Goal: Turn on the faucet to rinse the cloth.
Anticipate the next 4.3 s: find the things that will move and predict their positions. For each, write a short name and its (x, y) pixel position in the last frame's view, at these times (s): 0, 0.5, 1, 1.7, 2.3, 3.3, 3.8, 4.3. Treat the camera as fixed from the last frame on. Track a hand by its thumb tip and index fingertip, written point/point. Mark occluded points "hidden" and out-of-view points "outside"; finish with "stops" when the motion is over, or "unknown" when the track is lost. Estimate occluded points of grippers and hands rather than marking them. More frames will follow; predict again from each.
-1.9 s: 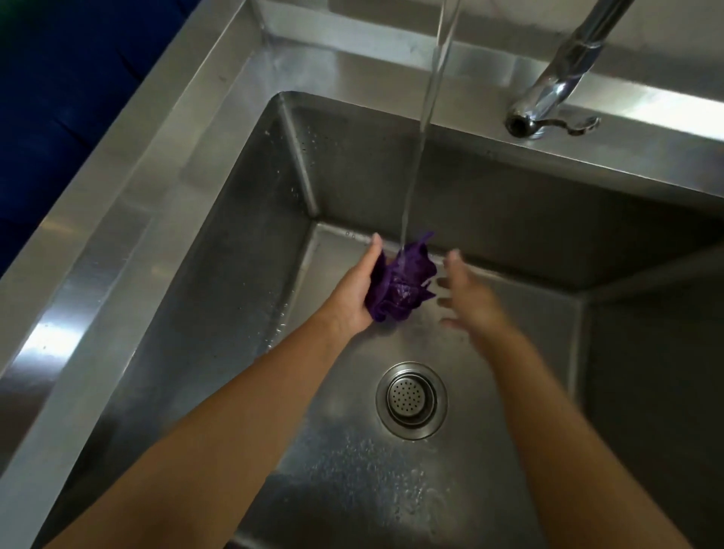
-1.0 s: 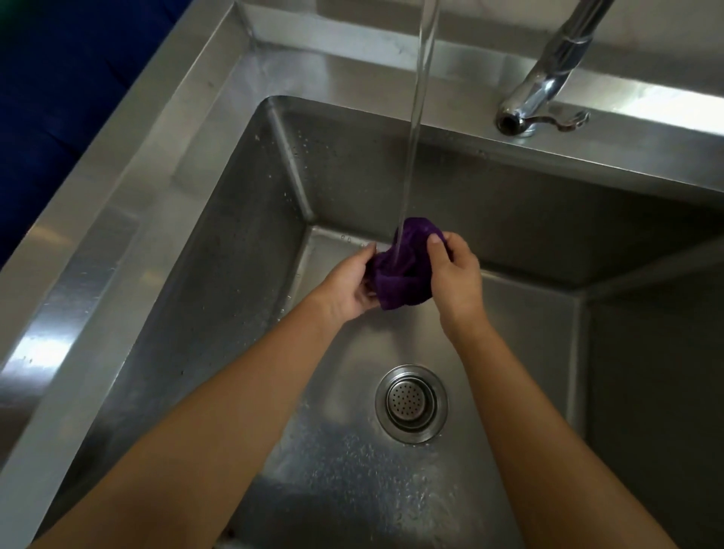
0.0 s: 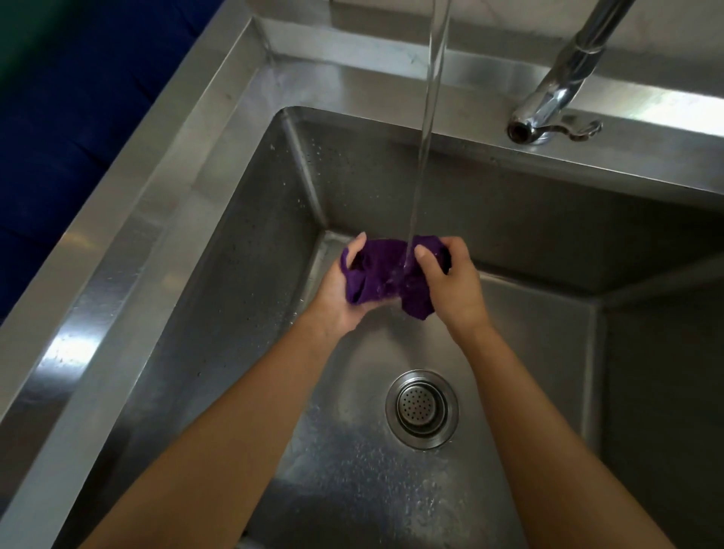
purple cloth: (396, 274) (406, 282) (407, 283) (404, 274) (401, 304) (399, 303) (402, 300) (411, 283)
left hand: (369, 238)/(394, 248) (391, 239)/(410, 255) (393, 239)/(415, 266) (396, 237)/(417, 250) (395, 243)/(422, 270) (395, 249)/(420, 284) (388, 244)/(413, 279) (392, 226)/(417, 263)
right hand: (417, 248)/(424, 246) (422, 232)/(418, 257) (411, 228)/(421, 248) (404, 257)/(424, 238) (396, 243)/(406, 252) (409, 238)/(408, 262) (419, 232)/(412, 257) (438, 219)/(428, 243)

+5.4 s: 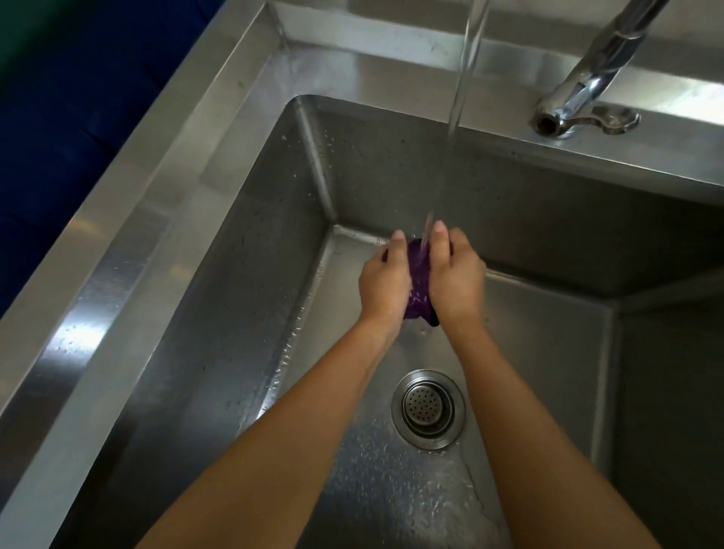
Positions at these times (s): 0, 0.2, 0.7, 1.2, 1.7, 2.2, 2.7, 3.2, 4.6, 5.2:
purple cloth: (420, 282) (411, 285) (421, 284) (433, 273) (426, 265) (407, 281) (402, 261) (423, 264) (413, 277) (421, 261)
left hand: (400, 230)/(419, 255) (405, 216)/(409, 257) (396, 232)/(417, 260) (413, 223)/(428, 250) (408, 217)/(418, 243) (402, 253)/(411, 254) (401, 228)/(429, 249) (403, 225)/(415, 233) (377, 201)/(429, 237) (429, 219)/(429, 235)
right hand: (440, 221)/(429, 247) (439, 234)/(424, 252) (452, 226)/(440, 244) (467, 213)/(450, 235) (457, 202)/(444, 225) (418, 268)/(412, 259) (389, 232)/(406, 237) (450, 247)/(441, 229) (419, 250)/(408, 257) (431, 252)/(444, 229)

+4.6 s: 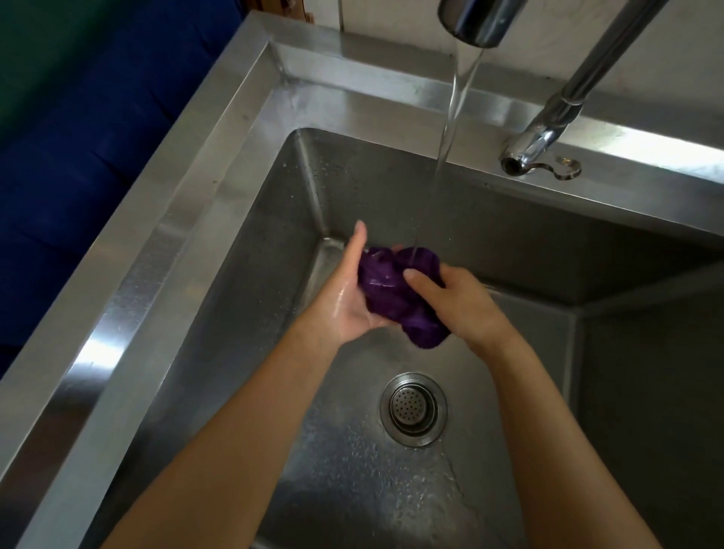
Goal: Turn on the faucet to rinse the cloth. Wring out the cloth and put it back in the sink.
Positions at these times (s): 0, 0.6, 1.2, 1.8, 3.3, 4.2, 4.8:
purple cloth: (400, 291) (408, 277) (417, 270) (408, 280) (425, 286) (399, 295) (417, 295)
left hand: (369, 224)/(415, 254) (414, 239)/(415, 254) (415, 236)/(413, 252) (423, 250)/(426, 256) (391, 218)/(426, 272) (370, 252)/(389, 282) (399, 239)/(408, 294)
right hand: (406, 268)/(397, 273) (417, 270)/(428, 248) (438, 232)/(434, 253) (499, 212)/(460, 221) (414, 281)/(412, 250) (409, 270)/(408, 244) (435, 243)/(425, 280)

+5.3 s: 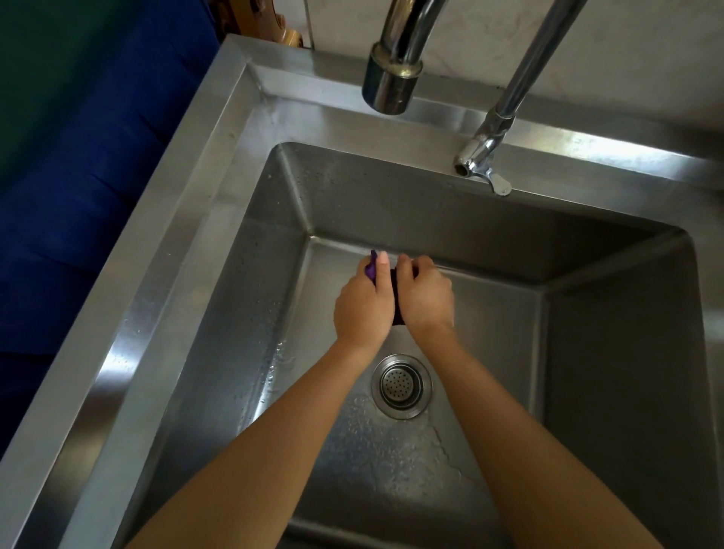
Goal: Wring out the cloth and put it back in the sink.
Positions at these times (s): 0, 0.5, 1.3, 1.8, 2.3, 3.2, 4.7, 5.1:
purple cloth: (395, 290) (389, 290) (401, 290) (392, 297) (397, 289) (421, 285) (670, 509) hidden
left hand: (380, 247)/(383, 256) (375, 255)/(387, 277) (400, 253)/(394, 268) (387, 276)/(397, 290) (369, 242)/(383, 291) (419, 232)/(401, 269) outside/(708, 424) unknown
right hand: (408, 251)/(404, 272) (369, 296)/(375, 262) (408, 254)/(395, 284) (372, 303)/(376, 260) (411, 243)/(409, 280) (437, 244)/(430, 276) outside unknown

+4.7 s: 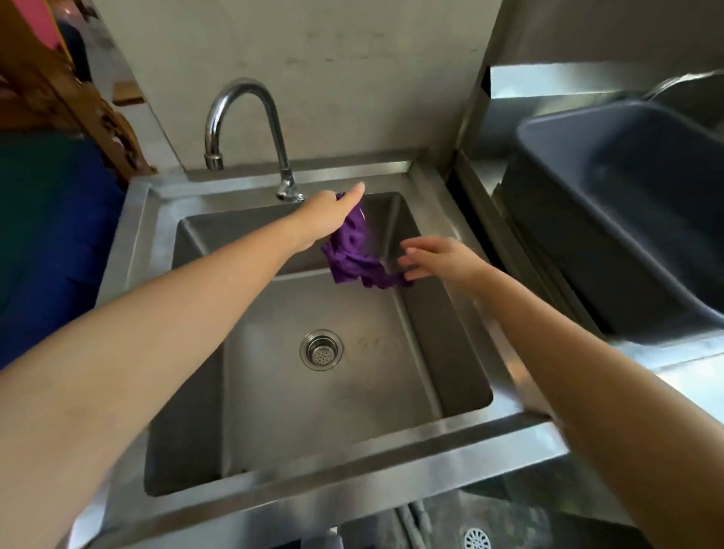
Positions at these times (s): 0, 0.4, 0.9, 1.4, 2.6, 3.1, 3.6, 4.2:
purple cloth: (353, 249) (430, 170) outside outside (639, 228) (589, 244) (584, 227) (572, 223)
left hand: (366, 183)/(357, 224) outside/(481, 78) outside outside (638, 197)/(625, 200) (562, 224)/(547, 209) (602, 204)/(591, 197) (582, 183)/(560, 180)
right hand: (408, 256)/(403, 249) (446, 144)/(444, 138) outside outside (669, 203)/(669, 213) (612, 220)/(623, 234) (625, 197)/(619, 189) (641, 223)/(634, 228)

